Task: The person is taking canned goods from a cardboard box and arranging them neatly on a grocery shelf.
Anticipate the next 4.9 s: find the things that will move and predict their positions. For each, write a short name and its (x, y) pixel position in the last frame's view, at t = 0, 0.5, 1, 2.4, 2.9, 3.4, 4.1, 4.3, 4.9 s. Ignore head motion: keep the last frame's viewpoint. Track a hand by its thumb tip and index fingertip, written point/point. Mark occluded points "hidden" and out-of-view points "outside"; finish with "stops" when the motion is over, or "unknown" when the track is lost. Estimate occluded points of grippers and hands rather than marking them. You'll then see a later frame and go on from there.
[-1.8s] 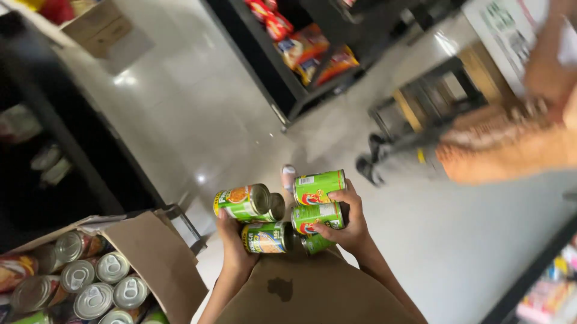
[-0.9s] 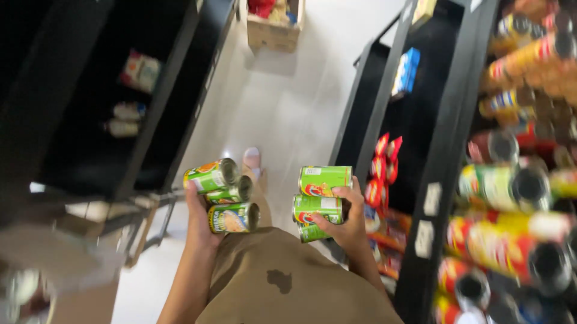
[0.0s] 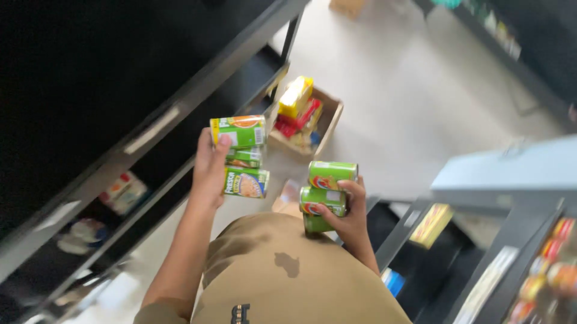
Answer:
bunch of three green Fresca tuna cans: (242, 156) (234, 32) outside outside outside outside outside outside outside
bunch of three green sardine cans: (326, 197) (350, 70) (340, 19) (358, 15) (356, 11) (359, 11) (357, 7) outside outside
left hand: (223, 136)/(230, 133) (220, 3)/outside outside (241, 9)/outside outside (251, 1)/outside outside outside outside
right hand: (319, 209)/(343, 186) (339, 91)/(357, 55) (332, 40)/(339, 1) (349, 29)/outside (347, 28)/outside (349, 27)/outside (345, 25)/outside (340, 17)/outside outside

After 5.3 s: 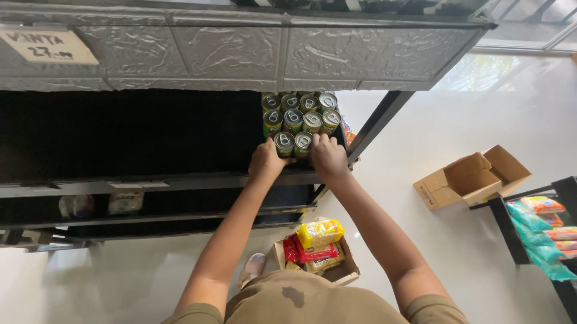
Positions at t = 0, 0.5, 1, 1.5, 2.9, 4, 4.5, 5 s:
bunch of three green sardine cans: (303, 145) (306, 139) (309, 139) (318, 151) stops
left hand: (293, 163)/(274, 141) (297, 159)/(273, 141) (295, 154)/(275, 138) (295, 156)/(276, 140) outside outside outside outside
right hand: (314, 152)/(317, 140) (305, 157)/(314, 137) (314, 149)/(314, 132) (303, 164)/(304, 154) outside outside outside outside

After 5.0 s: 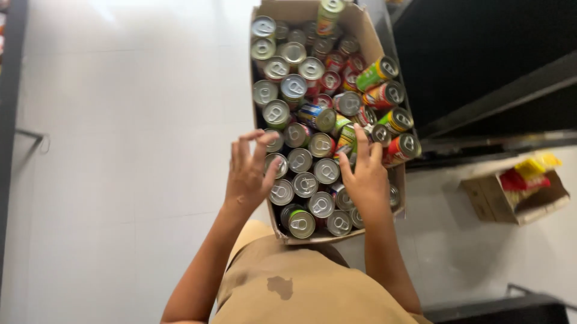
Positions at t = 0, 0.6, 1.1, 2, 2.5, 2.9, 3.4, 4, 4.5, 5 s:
green sardine can: (349, 140) (351, 161) (356, 241) outside outside outside outside outside outside outside
green sardine can: hidden hidden (331, 190) outside outside outside outside outside outside outside
left hand: (280, 160)/(274, 135) (283, 134)/(276, 101) (306, 202)/(331, 186) (546, 305)/(531, 319) outside outside outside outside outside outside
right hand: (341, 157)/(359, 126) (337, 164)/(358, 163) (344, 247)/(372, 263) outside outside outside outside outside outside outside

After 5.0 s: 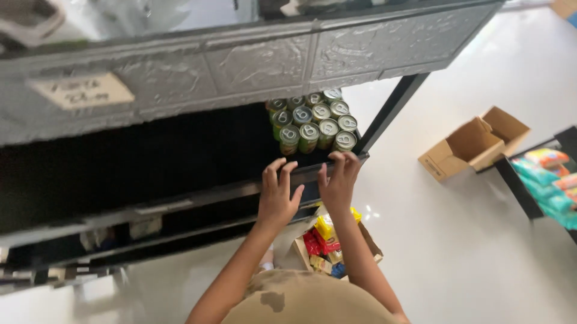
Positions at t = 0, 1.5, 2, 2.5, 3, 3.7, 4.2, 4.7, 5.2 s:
left hand: (302, 189)/(293, 163) outside outside outside outside outside outside outside outside
right hand: (324, 166)/(333, 155) outside outside outside outside outside outside outside outside

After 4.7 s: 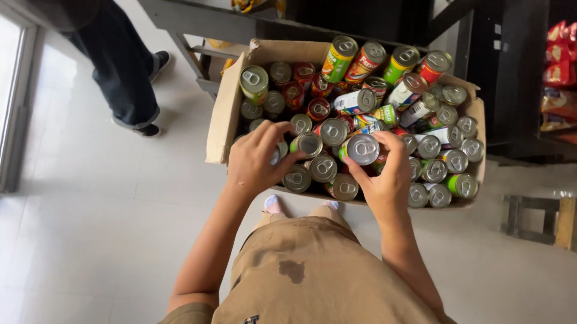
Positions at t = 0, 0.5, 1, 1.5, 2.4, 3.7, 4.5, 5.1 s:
green and yellow Fresca tuna can: (361, 149) (296, 132) (286, 130) (277, 145) (576, 228) outside outside outside
green tuna can: (277, 151) (311, 140) (304, 158) (297, 178) (540, 256) hidden outside outside
green and yellow Fresca tuna can: (339, 59) (339, 59) (321, 74) (393, 140) outside outside outside outside
left hand: (300, 148)/(289, 126) (309, 138)/(306, 101) (311, 129)/(291, 100) (282, 151)/(266, 123) outside outside outside outside
right hand: (346, 157)/(377, 132) (365, 70)/(370, 60) (331, 84)/(319, 72) (428, 137)/(421, 107) outside outside outside outside

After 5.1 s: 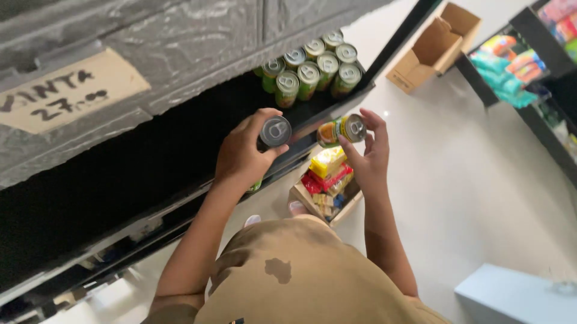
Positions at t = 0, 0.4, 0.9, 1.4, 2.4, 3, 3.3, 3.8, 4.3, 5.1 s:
green and yellow Fresca tuna can: (274, 132) (305, 102) (314, 95) (315, 93) (310, 100) (310, 100) hidden hidden hidden hidden
green tuna can: (256, 184) (276, 158) (295, 132) (296, 103) (290, 112) (290, 112) hidden hidden hidden hidden
green and yellow Fresca tuna can: (341, 131) (333, 87) (331, 84) (334, 83) (329, 90) (329, 90) hidden hidden hidden hidden
left hand: (288, 144)/(275, 112) (301, 110)/(304, 86) (314, 103)/(311, 79) (283, 83)/(277, 83) (291, 120)/(278, 109) outside outside outside outside outside
right hand: (340, 140)/(362, 112) (331, 100)/(333, 71) (320, 108)/(321, 99) (315, 112)/(308, 104) (315, 154)/(312, 143) outside outside outside outside outside

